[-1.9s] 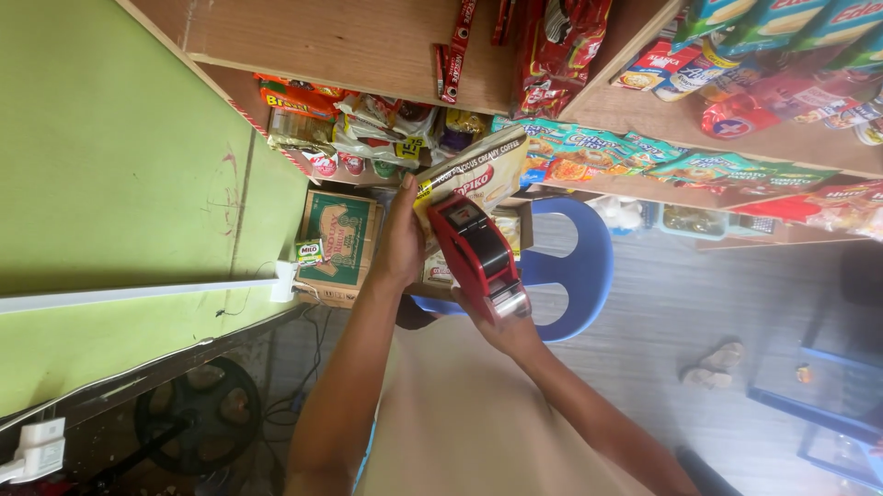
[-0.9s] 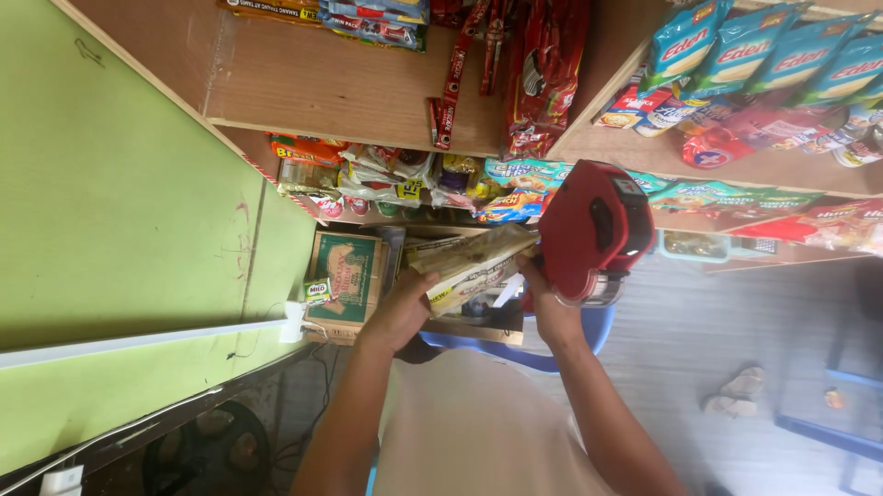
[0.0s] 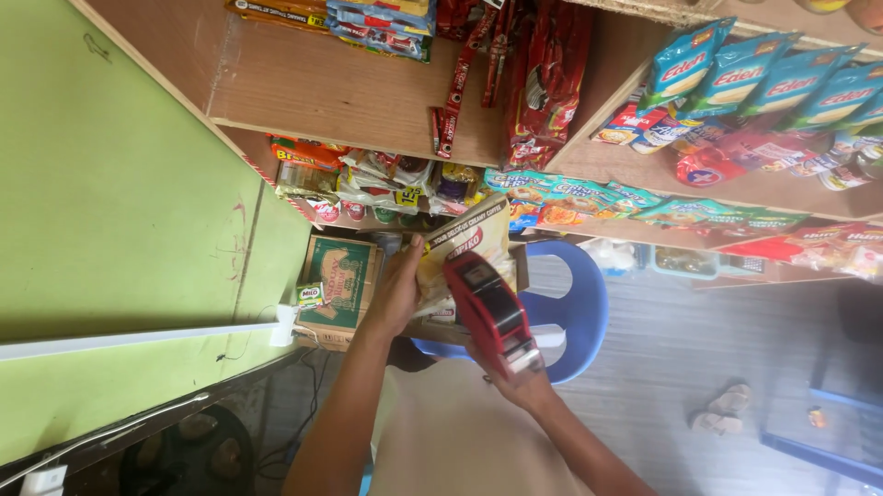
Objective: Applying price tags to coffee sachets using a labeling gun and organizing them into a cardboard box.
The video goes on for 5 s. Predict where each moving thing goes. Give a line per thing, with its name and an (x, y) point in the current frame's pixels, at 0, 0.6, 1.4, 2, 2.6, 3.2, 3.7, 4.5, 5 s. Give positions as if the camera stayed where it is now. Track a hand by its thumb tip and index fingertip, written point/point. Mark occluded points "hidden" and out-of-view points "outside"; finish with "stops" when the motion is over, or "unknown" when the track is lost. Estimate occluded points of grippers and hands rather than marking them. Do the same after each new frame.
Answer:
red price labeling gun: (490, 310) (468, 294) (475, 294) (478, 295) (493, 304) (329, 103) (314, 80) (313, 91) (313, 91)
cream Kopiko coffee sachet strip: (465, 248) (468, 246) (473, 242) (474, 242) (439, 235) (388, 270) (380, 283) (411, 272) (442, 283)
left hand: (417, 238)/(449, 252) (403, 226)/(448, 233) (404, 224)/(452, 232) (406, 228)/(456, 242) (420, 231)/(428, 227) (361, 275)/(367, 281) (350, 289)/(358, 297) (376, 267)/(385, 284) (418, 297)/(424, 290)
right hand: (470, 347)/(475, 323) (448, 335)/(455, 321) (453, 330)/(461, 310) (455, 334)/(463, 316) (469, 343)/(476, 317) (375, 158)/(379, 116) (347, 128)/(347, 79) (469, 279)/(467, 250) (467, 284)/(471, 267)

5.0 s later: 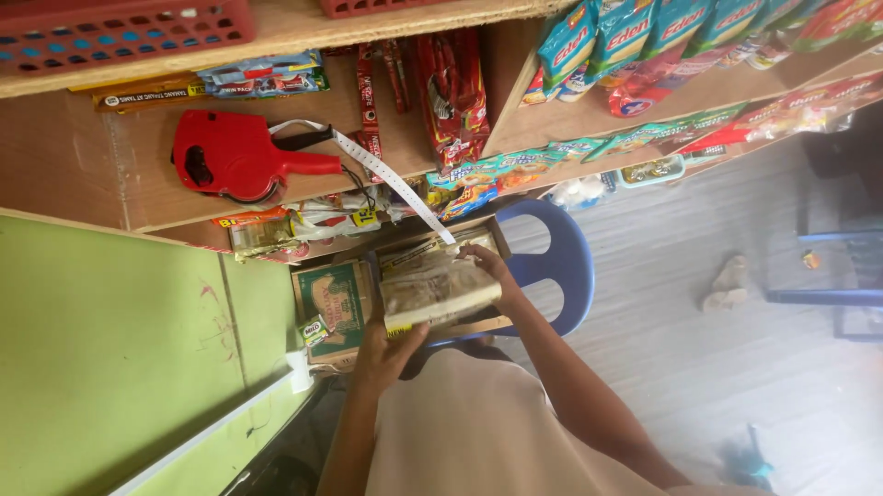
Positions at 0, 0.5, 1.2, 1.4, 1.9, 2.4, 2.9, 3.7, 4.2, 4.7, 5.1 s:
cream Kopiko coffee sachet strip: (437, 292) (443, 305) (413, 294) (402, 294) (405, 305) (400, 300) (406, 294) (415, 290) (414, 296) (401, 266) (418, 269)
left hand: (419, 322)/(422, 311) (439, 353)/(434, 326) (386, 301)/(385, 289) (377, 299)/(374, 285) (381, 329)/(376, 312) (375, 325)/(360, 313) (376, 307)/(372, 296) (388, 311)/(383, 289) (375, 295)/(376, 295) (355, 292)/(337, 251) (400, 315)/(396, 285)
right hand: (460, 279)/(459, 261) (456, 266)/(456, 247) (433, 301)/(438, 241) (425, 309)/(431, 239) (423, 298)/(435, 251) (427, 298)/(433, 273) (436, 287)/(444, 271) (458, 272)/(459, 270) (456, 279)/(460, 275) (430, 280)/(432, 255) (440, 276)/(442, 256)

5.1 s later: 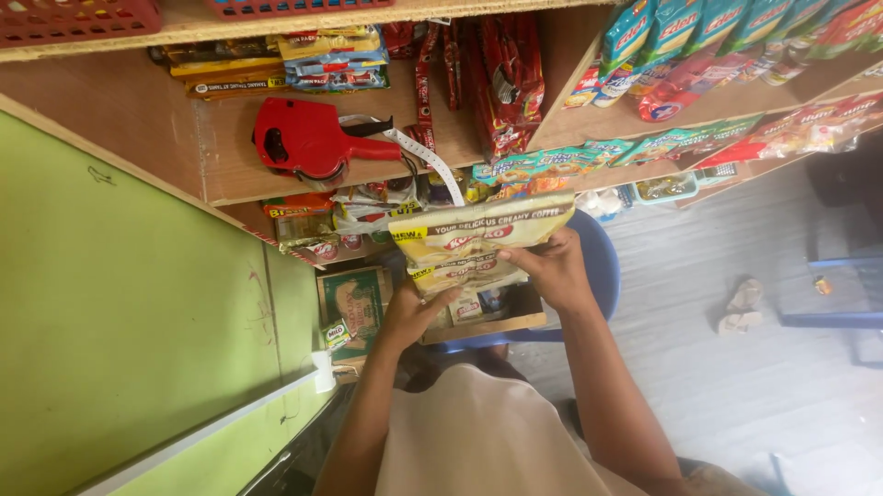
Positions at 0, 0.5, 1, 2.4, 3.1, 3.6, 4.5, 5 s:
cream Kopiko coffee sachet strip: (476, 248) (501, 280) (457, 285) (474, 244) (444, 269) (440, 260) (481, 262) (448, 293)
left hand: (456, 293)/(450, 266) (426, 262)/(443, 255) (413, 254)/(407, 233) (449, 277)/(442, 263) (413, 266)/(416, 237) (381, 248)/(391, 221) (418, 293)/(453, 284) (414, 296)/(411, 257)
right hand: (500, 254)/(503, 234) (527, 269)/(525, 264) (536, 279)/(504, 260) (508, 244)/(516, 219) (527, 264)/(516, 226) (477, 282)/(476, 245) (517, 273)/(518, 238) (511, 272)/(504, 236)

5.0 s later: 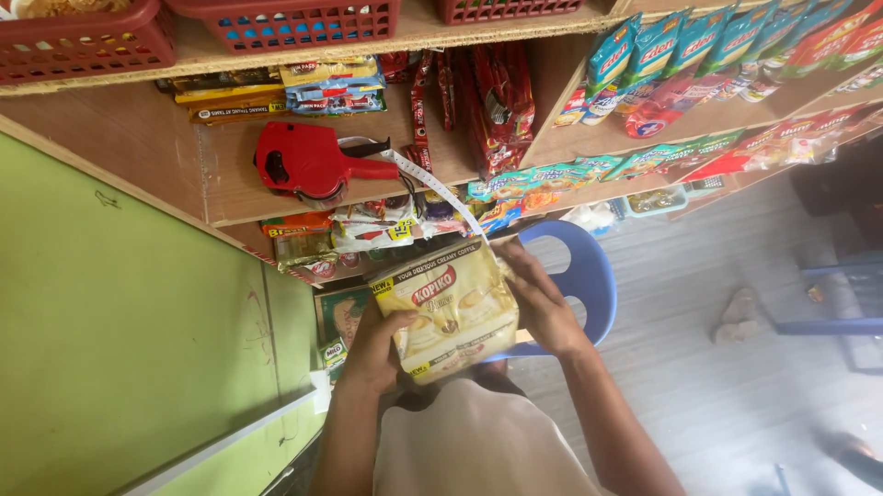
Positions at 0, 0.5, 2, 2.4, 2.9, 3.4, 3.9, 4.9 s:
cream Kopiko coffee sachet strip: (444, 311) (432, 346) (457, 369) (458, 376) (477, 305) (520, 305) (508, 303) (495, 358)
left hand: (411, 314)/(408, 276) (390, 326)/(385, 309) (441, 327)/(420, 302) (431, 345)/(386, 329) (436, 306)/(443, 307) (499, 318)/(489, 328) (492, 333)/(479, 337) (278, 109)/(255, 110)
right hand: (505, 290)/(499, 255) (445, 345)/(445, 322) (467, 356)/(448, 356) (474, 371)/(455, 374) (499, 322)/(505, 304) (537, 307)/(543, 291) (522, 302)/(525, 289) (462, 296)/(461, 278)

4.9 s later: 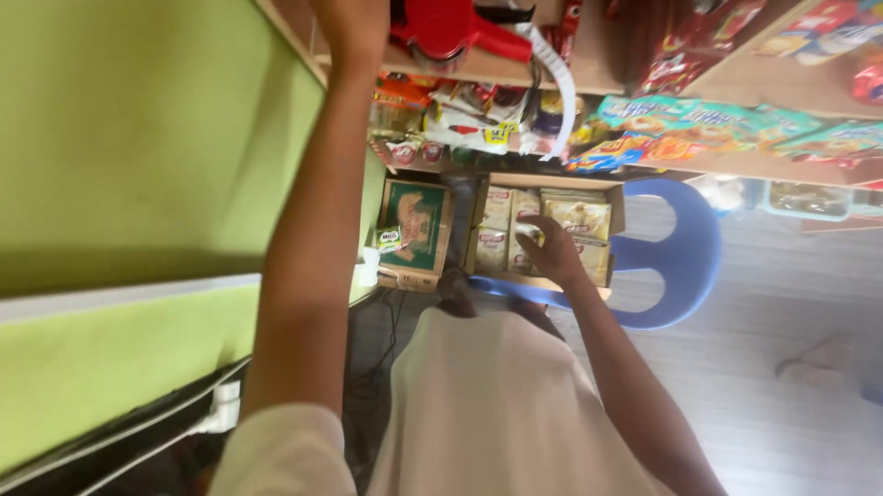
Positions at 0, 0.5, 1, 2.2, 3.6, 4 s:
right hand: (520, 238)/(524, 220) (457, 250)/(455, 224) (458, 237)/(454, 216) (441, 217)/(450, 174) (452, 201)/(444, 170) (487, 200)/(475, 180)

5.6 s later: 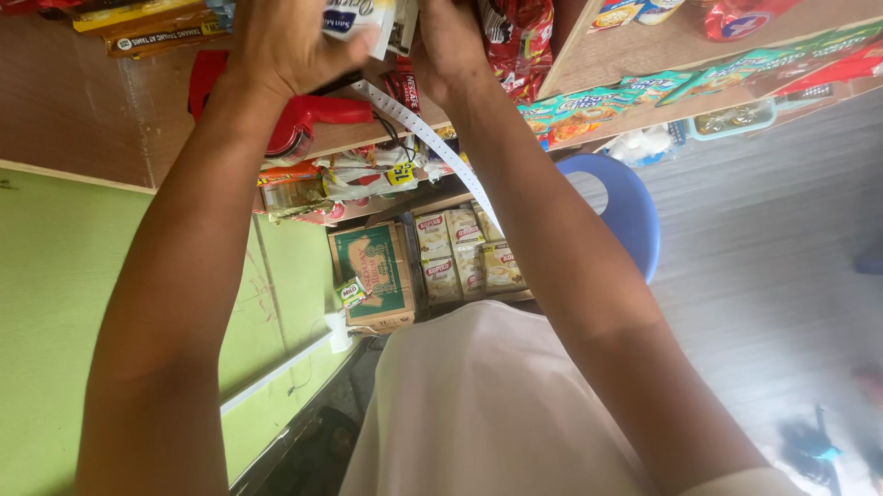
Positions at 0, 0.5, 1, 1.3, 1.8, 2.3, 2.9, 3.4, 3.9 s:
white Original coffee sachet bundle: (370, 22) (389, 61) (410, 127) (418, 162) (426, 176) (432, 201) (439, 265) (441, 268) (437, 279)
right hand: outside (416, 75)/(435, 40) (433, 150)/(455, 112) (443, 181)/(449, 147) (453, 202)/(449, 180) (461, 236)/(450, 207) (461, 280)/(454, 225) (446, 323)/(454, 262) (486, 285)/(457, 269)

